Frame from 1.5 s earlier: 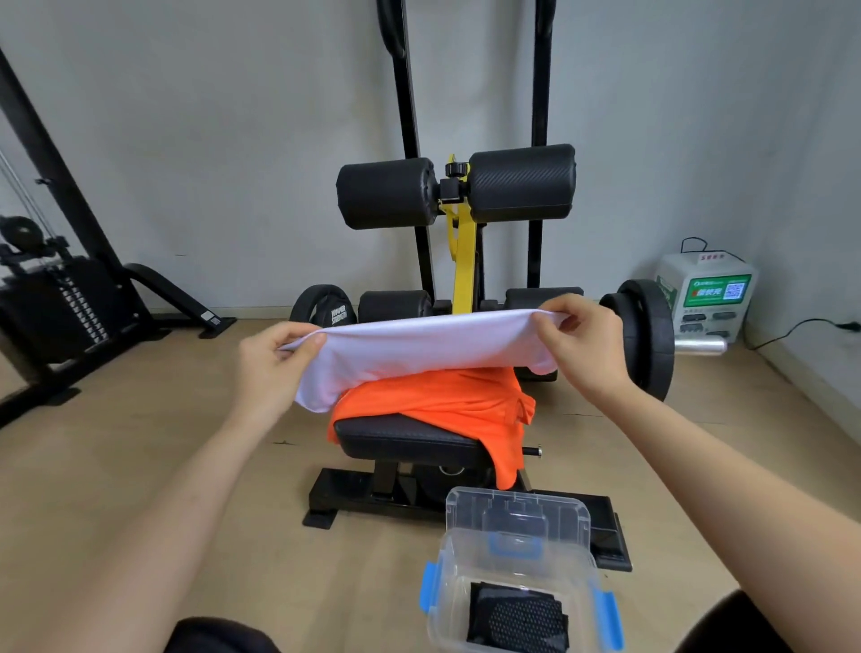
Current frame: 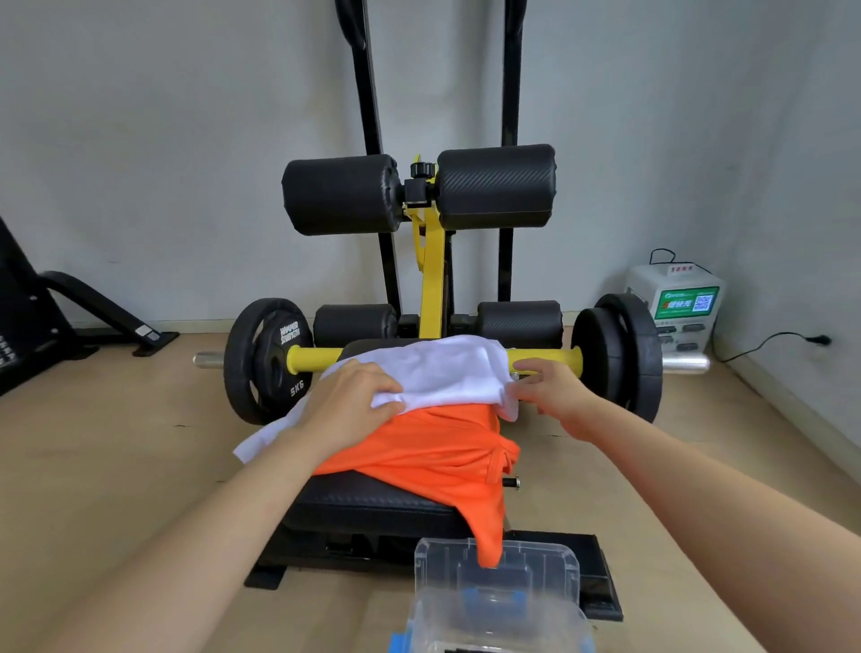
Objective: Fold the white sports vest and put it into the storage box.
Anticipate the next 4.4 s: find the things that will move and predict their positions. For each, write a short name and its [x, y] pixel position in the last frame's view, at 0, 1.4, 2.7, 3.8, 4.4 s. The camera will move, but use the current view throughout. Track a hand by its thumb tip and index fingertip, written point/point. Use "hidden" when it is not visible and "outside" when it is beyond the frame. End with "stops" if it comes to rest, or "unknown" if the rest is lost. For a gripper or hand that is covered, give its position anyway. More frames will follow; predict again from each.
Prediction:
white sports vest: [410, 377] [416, 410] [385, 412] [379, 406] [364, 383]
left hand: [400, 395]/[403, 387] [500, 486]/[520, 455] [464, 376]/[466, 390] [334, 406]/[341, 365] [338, 372]/[341, 343]
right hand: [508, 393]/[511, 372] [523, 452]/[515, 447] [510, 391]/[521, 394] [436, 412]/[441, 385] [420, 383]/[409, 352]

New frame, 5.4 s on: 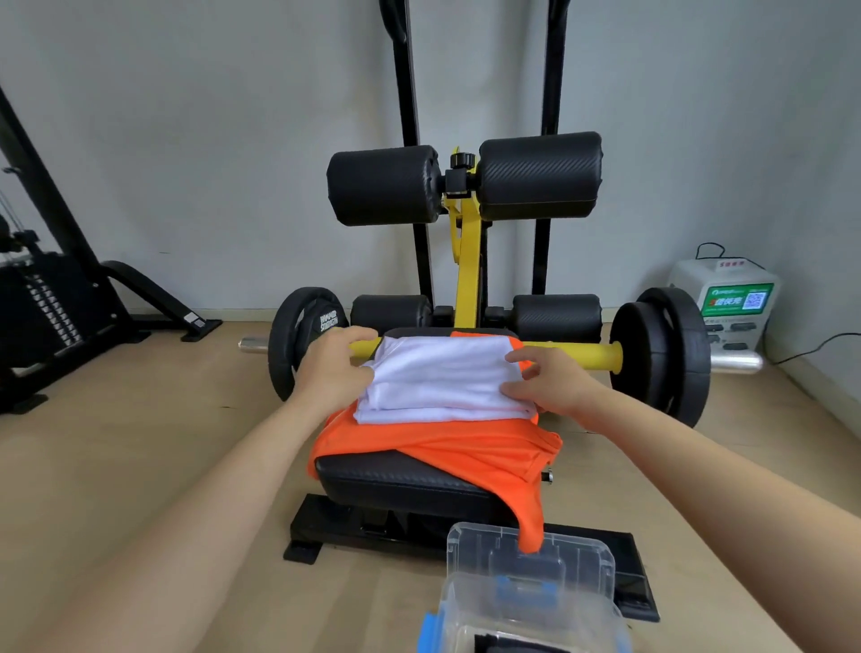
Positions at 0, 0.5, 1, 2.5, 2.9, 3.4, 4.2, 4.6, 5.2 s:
white sports vest: [441, 381] [466, 376] [478, 386] [409, 396] [415, 401] [410, 395] [444, 410] [453, 362] [543, 491]
left hand: [358, 373]/[376, 336] [459, 400]/[466, 391] [455, 398]/[465, 384] [382, 388]/[399, 375] [407, 424]/[412, 405] [395, 387]/[397, 349] [413, 391]/[415, 373] [411, 340]/[414, 330] [486, 446]/[456, 396]
right hand: [503, 387]/[505, 358] [539, 375]/[512, 346] [528, 388]/[535, 394] [435, 455]/[405, 407] [438, 381]/[476, 415] [429, 402]/[440, 384] [494, 422]/[483, 388] [497, 349]/[503, 323] [618, 509]/[582, 425]

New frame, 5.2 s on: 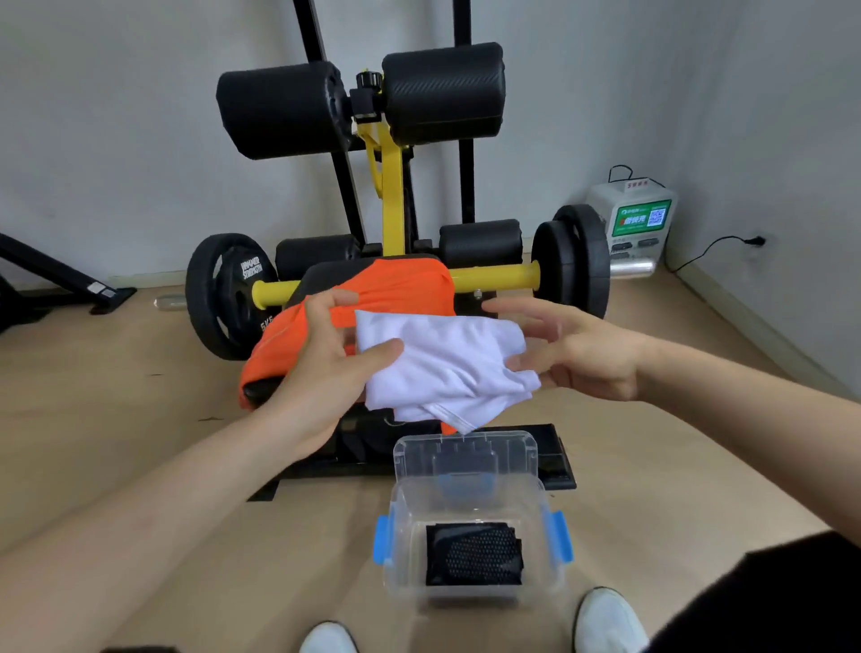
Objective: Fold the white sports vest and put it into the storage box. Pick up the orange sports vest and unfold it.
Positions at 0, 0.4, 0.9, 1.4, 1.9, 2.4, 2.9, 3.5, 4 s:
white sports vest: [444, 368] [477, 498] [486, 543] [473, 549] stops
orange sports vest: [370, 299] [370, 299] [370, 299] [370, 299] [370, 299] [370, 299] [370, 299] [375, 317] [341, 339]
left hand: [397, 342]/[365, 301] [433, 488]/[429, 456] [458, 541]/[454, 501] [444, 554]/[451, 519] [455, 566]/[463, 555] [463, 568]/[460, 560] [472, 470]/[475, 467] [352, 337]/[331, 313] [316, 406]/[313, 367]
right hand: [513, 378]/[483, 315] [534, 492]/[502, 450] [526, 547]/[509, 514] [516, 561]/[497, 532] [493, 575]/[499, 583] [500, 574]/[499, 556] [503, 439]/[495, 431] [431, 344]/[431, 318] [423, 374]/[420, 363]

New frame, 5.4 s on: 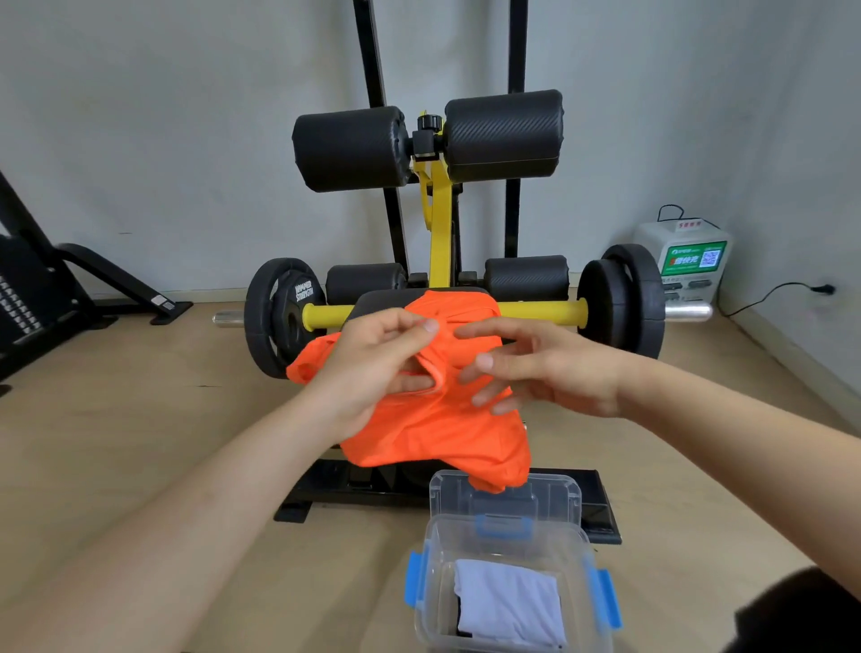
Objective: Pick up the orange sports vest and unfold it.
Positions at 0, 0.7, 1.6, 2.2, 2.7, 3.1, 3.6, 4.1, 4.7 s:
orange sports vest: [430, 393] [530, 420] [585, 440] [585, 440] [539, 424] [480, 421] [454, 436] [425, 399] [404, 365]
left hand: [434, 325]/[439, 336] [490, 440]/[462, 435] [546, 435]/[555, 432] [513, 435]/[541, 380] [429, 329]/[439, 344] [384, 341]/[397, 318] [329, 324]/[333, 328] [250, 249]/[262, 247] [275, 195]/[280, 204]
right hand: [475, 364]/[460, 349] [624, 321]/[617, 325] [650, 275]/[636, 278] [660, 291]/[649, 292] [639, 292]/[626, 304] [609, 305]/[605, 310] [564, 324]/[578, 323] [522, 243]/[522, 242] [461, 193]/[463, 191]

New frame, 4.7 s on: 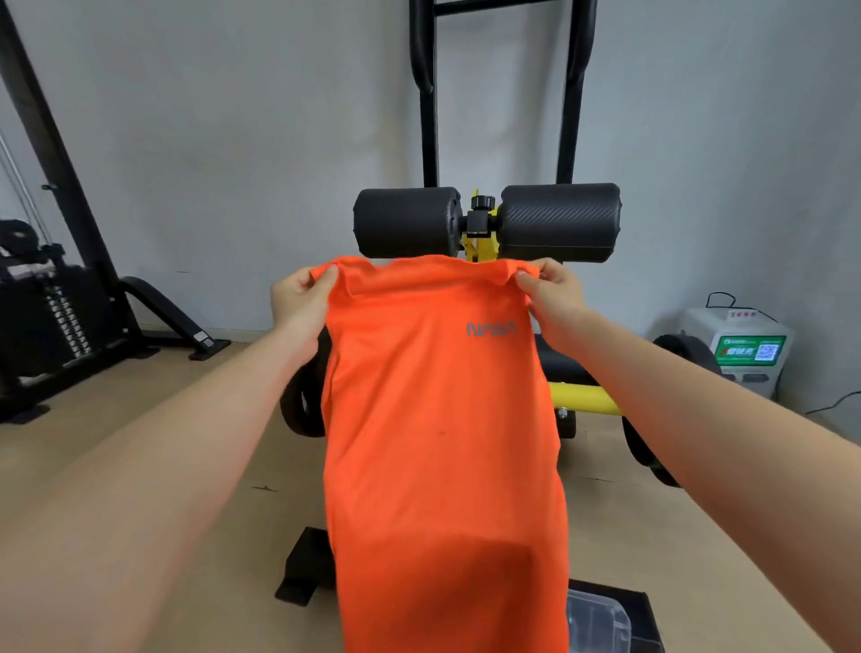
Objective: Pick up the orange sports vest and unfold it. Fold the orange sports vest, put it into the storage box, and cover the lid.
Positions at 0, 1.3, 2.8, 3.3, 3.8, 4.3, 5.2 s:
orange sports vest: [441, 451] [450, 475] [444, 513] [434, 521] [438, 514] [431, 513] [461, 510]
left hand: [334, 267]/[337, 276] [361, 335]/[364, 333] [326, 446]/[324, 449] [304, 470]/[300, 458] [321, 431]/[320, 437] [272, 451]/[276, 421] [477, 544]/[485, 504]
right hand: [517, 279]/[520, 279] [518, 340]/[528, 337] [391, 522]/[384, 456] [393, 519]/[386, 455] [399, 483]/[402, 435] [419, 485]/[415, 431] [572, 603]/[580, 609]

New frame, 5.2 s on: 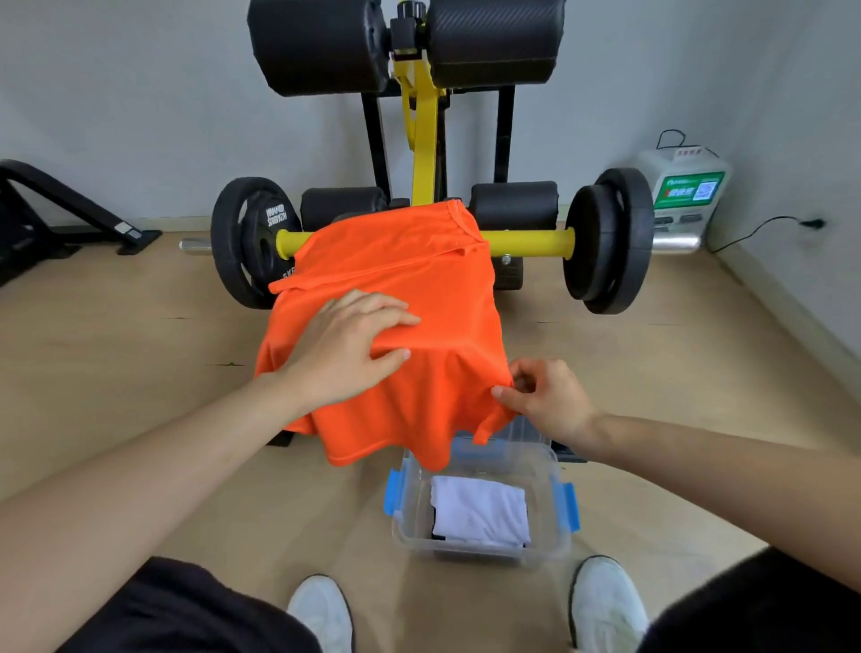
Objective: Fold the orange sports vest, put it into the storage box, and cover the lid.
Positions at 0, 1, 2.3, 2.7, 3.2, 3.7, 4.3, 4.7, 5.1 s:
orange sports vest: [397, 330] [395, 336] [406, 295] [399, 280] [394, 285] [375, 287] [347, 302] [345, 298] [368, 274]
left hand: [409, 352]/[418, 321] [497, 349]/[497, 349] [375, 264]/[370, 278] [381, 219]/[369, 218] [365, 282]/[364, 272] [317, 347]/[295, 331] [257, 332]/[253, 333] [226, 284]/[216, 267] [346, 367]/[329, 334]
right hand: [497, 392]/[503, 395] [490, 372]/[485, 346] [519, 234]/[524, 255] [511, 233]/[518, 236] [478, 261]/[477, 249] [330, 301]/[320, 286] [322, 289]/[323, 284] [332, 255]/[312, 223] [437, 315]/[439, 297]

